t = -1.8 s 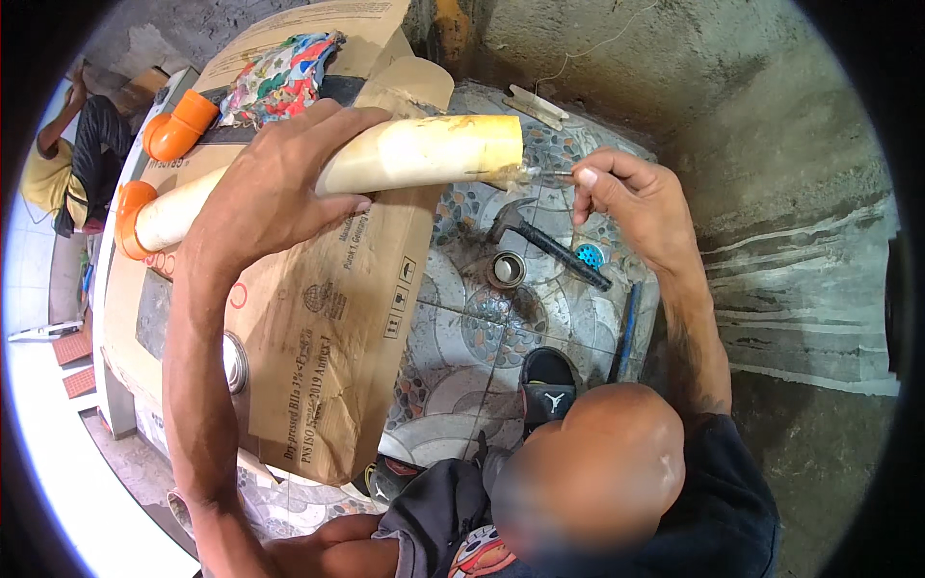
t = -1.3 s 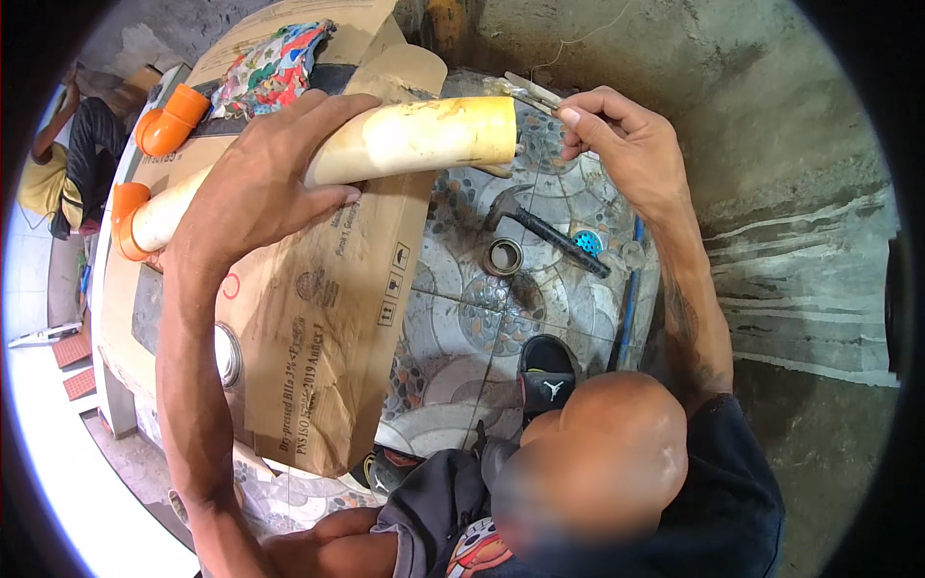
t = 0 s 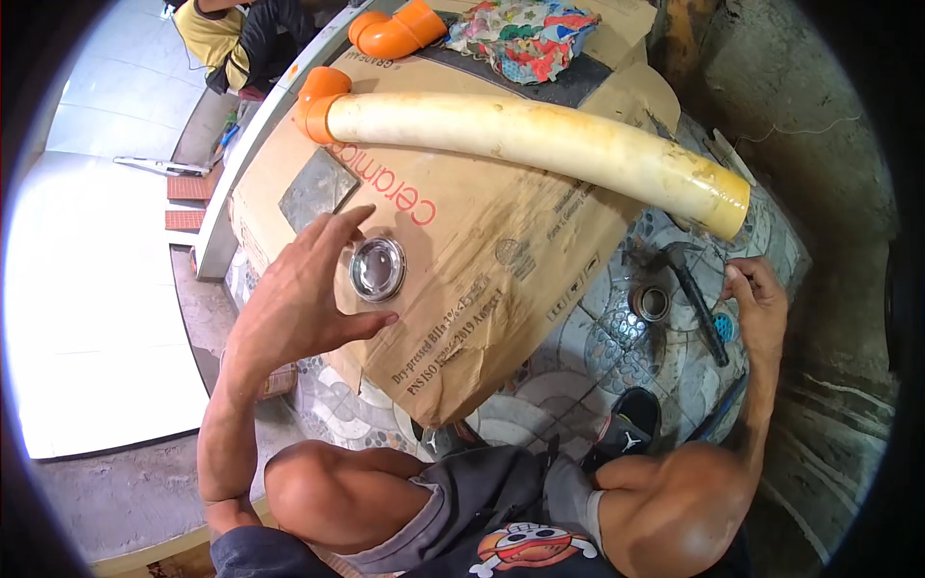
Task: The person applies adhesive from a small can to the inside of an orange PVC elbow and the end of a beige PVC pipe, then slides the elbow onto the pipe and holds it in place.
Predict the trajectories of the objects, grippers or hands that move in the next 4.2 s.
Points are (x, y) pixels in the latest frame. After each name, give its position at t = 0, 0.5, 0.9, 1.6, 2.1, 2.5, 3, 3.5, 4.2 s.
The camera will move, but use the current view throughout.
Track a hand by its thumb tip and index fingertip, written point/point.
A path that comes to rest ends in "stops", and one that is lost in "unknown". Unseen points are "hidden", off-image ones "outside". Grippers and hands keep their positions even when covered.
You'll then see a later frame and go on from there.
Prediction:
round metal can lid: (377, 267) (378, 280) (447, 312) (604, 382) (372, 275) (372, 277) (383, 282) (359, 249) (650, 366)
small adhesive applicator brush: (714, 254) (709, 251) (706, 258) (771, 184) outside outside outside (875, 256) (707, 286)
left hand: (376, 310)/(370, 204) (373, 311)/(386, 217) (529, 436)/(580, 348) (581, 423)/(618, 337) (375, 314)/(336, 226) (376, 307)/(334, 233) (384, 314)/(334, 239) (367, 278)/(311, 213) (652, 392)/(655, 331)
right hand: (732, 266)/(728, 266) (726, 266)/(722, 267) (718, 268)/(715, 266) (782, 198)/(777, 196) unknown

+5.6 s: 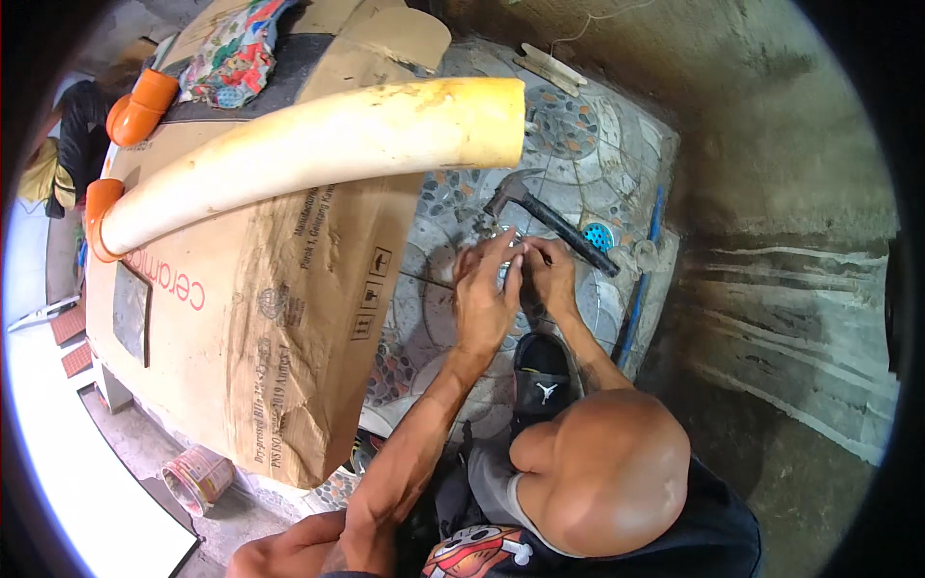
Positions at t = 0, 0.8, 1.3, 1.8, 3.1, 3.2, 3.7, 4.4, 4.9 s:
beige PVC pipe with orange end fitting: (303, 146) (303, 146) (303, 146) (254, 149) (314, 149) (311, 148) (300, 149) (166, 194) (166, 194)
orange PVC elbow: (140, 108) (140, 108) (140, 108) (130, 123) hidden outside (741, 59) (652, 50) outside
round metal can lid: (506, 264) (504, 246) stops
left hand: (512, 258)/(505, 225) (578, 257)/(568, 240) (516, 65)/(479, 58) (212, 204)/(189, 223) (241, 109)/(228, 92) (249, 102)/(226, 99) (271, 94)/(221, 151) (513, 114)/outside (692, 75)/outside
right hand: (521, 244)/(522, 238) (617, 190)/(604, 181) unknown

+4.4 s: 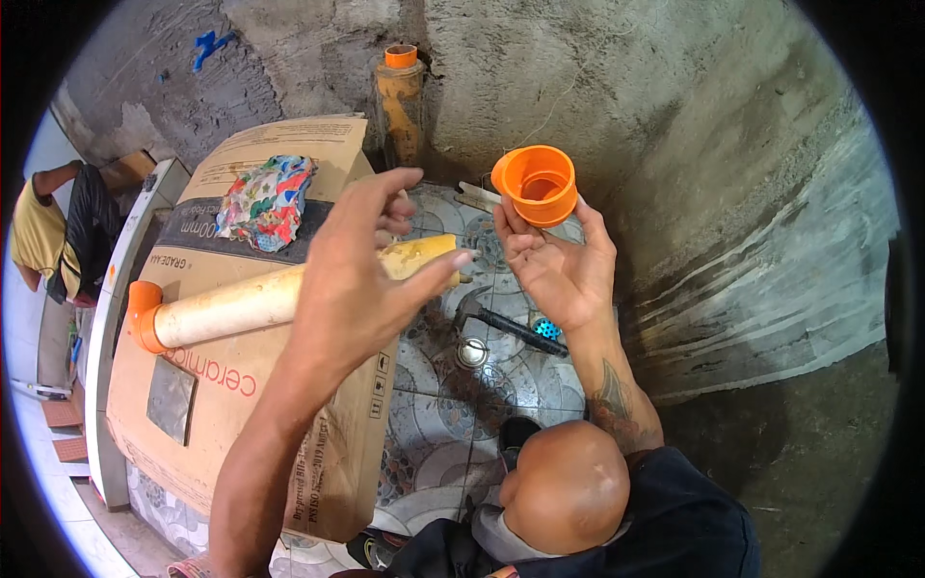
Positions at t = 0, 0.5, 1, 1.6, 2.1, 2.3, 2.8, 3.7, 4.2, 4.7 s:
beige PVC pipe with orange end fitting: (282, 296) (282, 296) (282, 296) (354, 277) (323, 240) (315, 239) (330, 258) (342, 271) (345, 276) (345, 281)
orange PVC elbow: (536, 184) (516, 163) (550, 184) (525, 262) (532, 239) (549, 235) (547, 251) (557, 249) (546, 241) (554, 234)
left hand: (457, 254)/(420, 174) (533, 210)/(475, 134) (512, 179)/(443, 138) (348, 311)/(356, 231) (316, 266)/(332, 185) (318, 266)/(323, 188) (333, 275)/(343, 211) (339, 292)/(355, 232) (339, 298)/(357, 240) (340, 303)/(358, 242)
right hand: (586, 192)/(524, 188) (582, 183)/(501, 183) (550, 221)/(573, 163) (540, 284)/(538, 235) (538, 273)/(550, 214) (582, 203)/(539, 207) (581, 205)/(529, 209) (635, 258)/(548, 218) (617, 213)/(541, 218) (618, 219)/(553, 216)

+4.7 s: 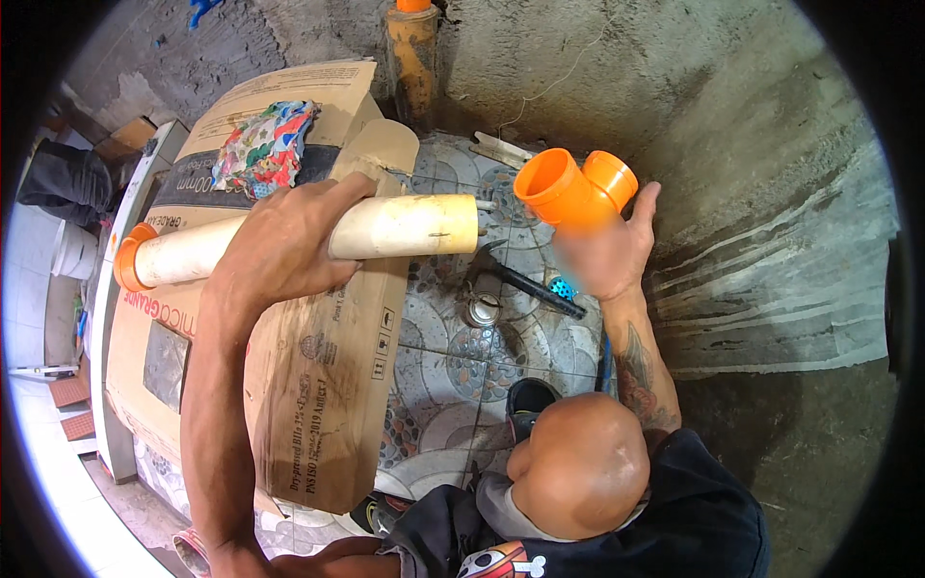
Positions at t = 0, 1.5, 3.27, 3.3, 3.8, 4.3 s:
beige PVC pipe with orange end fitting: (344, 231) (345, 225) (340, 230) (342, 233) (237, 221) (367, 222)
orange PVC elbow: (574, 189) (553, 234) (547, 231) (549, 231) (553, 226) (539, 231)
left hand: (341, 256)/(361, 189) (345, 250)/(369, 190) (357, 255)/(377, 191) (360, 253)/(381, 189) (360, 248)/(382, 189) (365, 244)/(390, 183)
right hand: (644, 178)/(574, 168) (541, 269)/(550, 200) (540, 270)/(537, 203) (542, 267)/(541, 201) (539, 257)/(540, 199) (528, 263)/(531, 203)

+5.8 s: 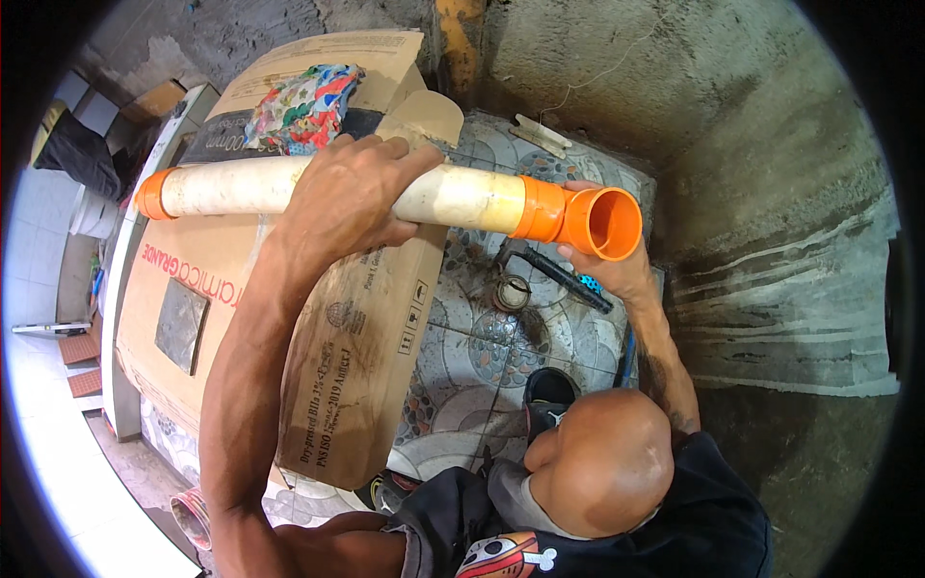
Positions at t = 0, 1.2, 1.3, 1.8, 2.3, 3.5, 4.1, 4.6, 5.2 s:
beige PVC pipe with orange end fitting: (405, 194) (413, 202) (414, 203) (412, 213) (415, 212) (424, 225) stops
orange PVC elbow: (580, 218) (577, 225) (577, 225) (563, 225) (563, 231) (564, 247) (559, 247) stops
left hand: (393, 216)/(430, 155) (393, 222)/(430, 165) (393, 224)/(430, 165) (395, 234)/(430, 173) (398, 231)/(434, 172) (401, 241)/(425, 194) (404, 241)/(424, 197) (401, 233)/(425, 195) (400, 230)/(426, 194)
right hand: (558, 246)/(568, 189) (540, 253)/(564, 191) (539, 252)/(564, 190) (524, 261)/(546, 196) (638, 237)/(581, 192) (571, 248)/(557, 220) (576, 231)/(553, 224) (584, 223)/(552, 223) (584, 220)/(547, 222)

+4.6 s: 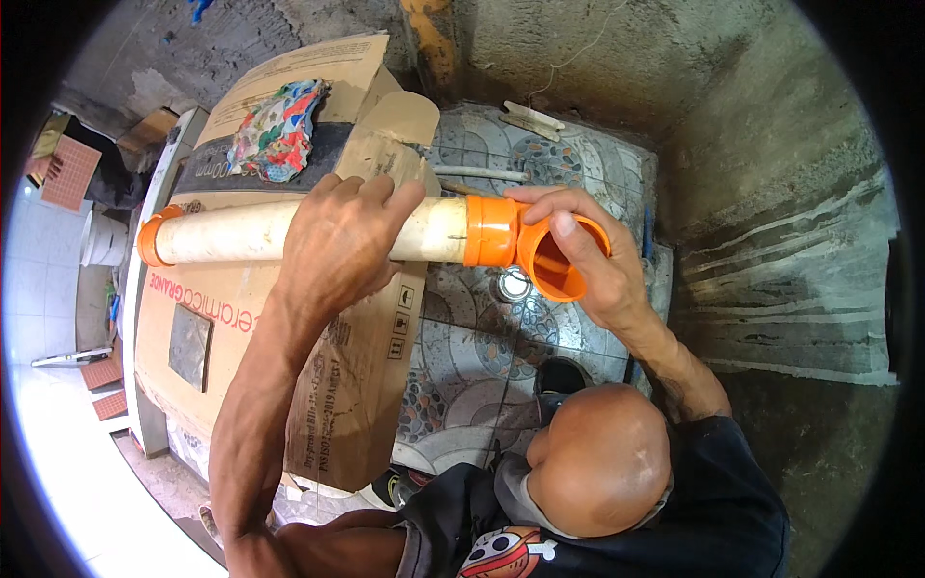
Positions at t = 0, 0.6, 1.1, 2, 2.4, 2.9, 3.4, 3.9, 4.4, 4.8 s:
beige PVC pipe with orange end fitting: (402, 231) (405, 235) (408, 236) (407, 239) (409, 238) (405, 242) (381, 160) (186, 33) (159, 200) (147, 212)
orange PVC elbow: (536, 243) (533, 242) (533, 242) (530, 250) (531, 250) (525, 254) (554, 148) hidden outside outside
left hand: (383, 239)/(400, 199) (382, 236)/(401, 198) (382, 237)/(401, 201) (390, 253)/(402, 206) (386, 248)/(401, 205) (380, 247)/(400, 208) (363, 174)/(377, 116) (195, 71)/(167, 4) (183, 230)/(170, 161) (181, 227)/(150, 177)
right hand: (558, 213)/(528, 215) (558, 210)/(524, 215) (557, 209)/(525, 215) (549, 232)/(525, 224) (547, 232)/(525, 222) (542, 240)/(523, 229) (603, 131)/(554, 82) unknown

